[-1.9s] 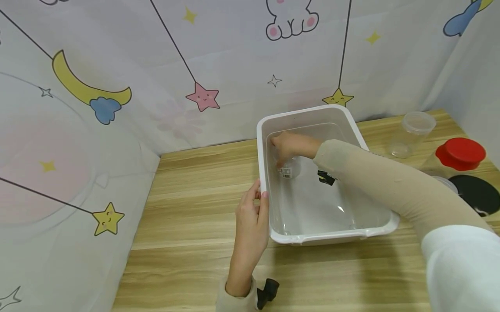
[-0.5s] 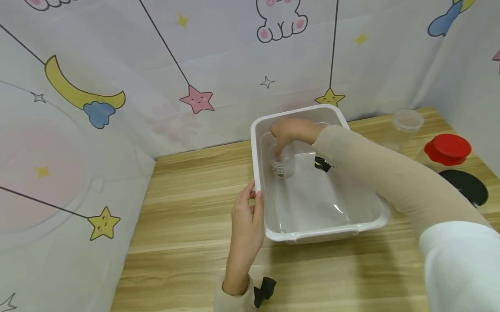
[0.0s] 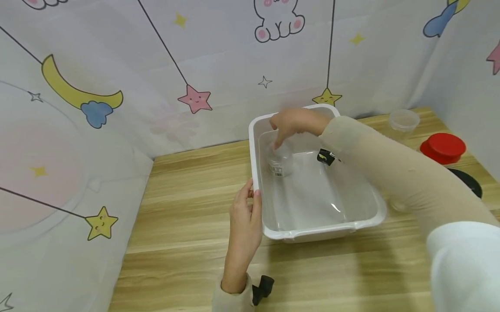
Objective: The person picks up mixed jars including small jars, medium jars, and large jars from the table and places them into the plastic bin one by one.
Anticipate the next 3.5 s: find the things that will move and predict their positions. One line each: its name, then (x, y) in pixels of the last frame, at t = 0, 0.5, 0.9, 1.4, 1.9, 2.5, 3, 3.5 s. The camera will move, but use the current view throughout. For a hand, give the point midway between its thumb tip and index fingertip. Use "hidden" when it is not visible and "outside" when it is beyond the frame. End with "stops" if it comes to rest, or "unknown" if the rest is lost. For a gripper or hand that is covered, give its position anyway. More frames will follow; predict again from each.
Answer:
right hand: (271, 140) (273, 131) (278, 126) (290, 121) (310, 117) (340, 113) (364, 112) (385, 113)

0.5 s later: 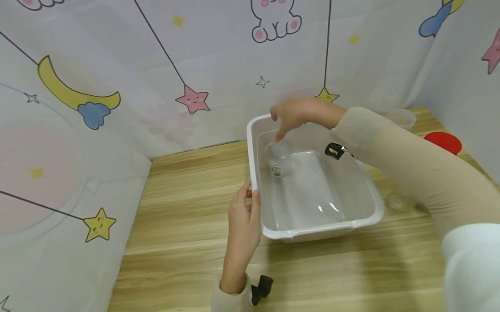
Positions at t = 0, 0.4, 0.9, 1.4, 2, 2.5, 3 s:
right hand: (271, 131) (276, 126) (288, 121) (307, 116) (338, 113) (361, 111) (382, 113)

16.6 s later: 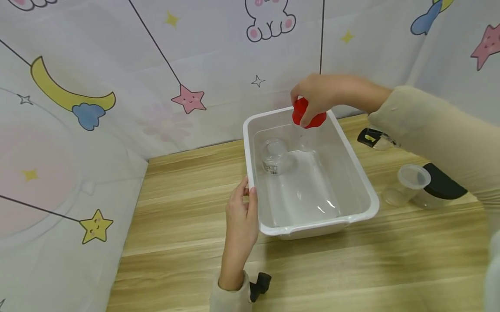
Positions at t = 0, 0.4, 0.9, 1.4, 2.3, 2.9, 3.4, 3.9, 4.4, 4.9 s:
clear jar with red lid: (308, 128) (307, 131) (303, 136) (302, 138) (302, 144) stops
right hand: (294, 117) (293, 121) (289, 126) (288, 128) (288, 135) stops

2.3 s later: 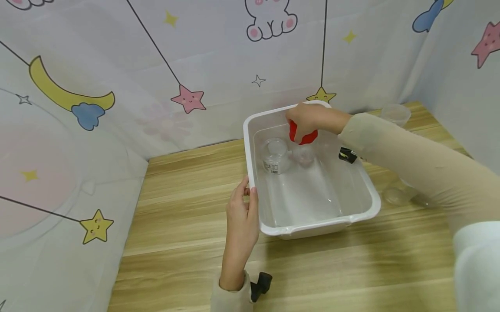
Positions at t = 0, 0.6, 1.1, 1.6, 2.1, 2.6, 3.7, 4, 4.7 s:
right hand: (289, 135) (288, 136) (289, 137) (290, 138) (290, 138) (291, 136) (292, 126) (293, 121) (304, 110)

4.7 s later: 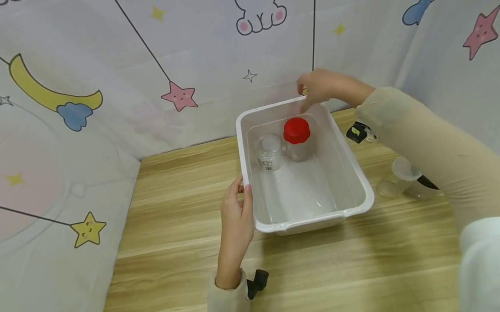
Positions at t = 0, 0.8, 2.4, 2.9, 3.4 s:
right hand: (296, 104) (312, 97) (352, 95) unknown

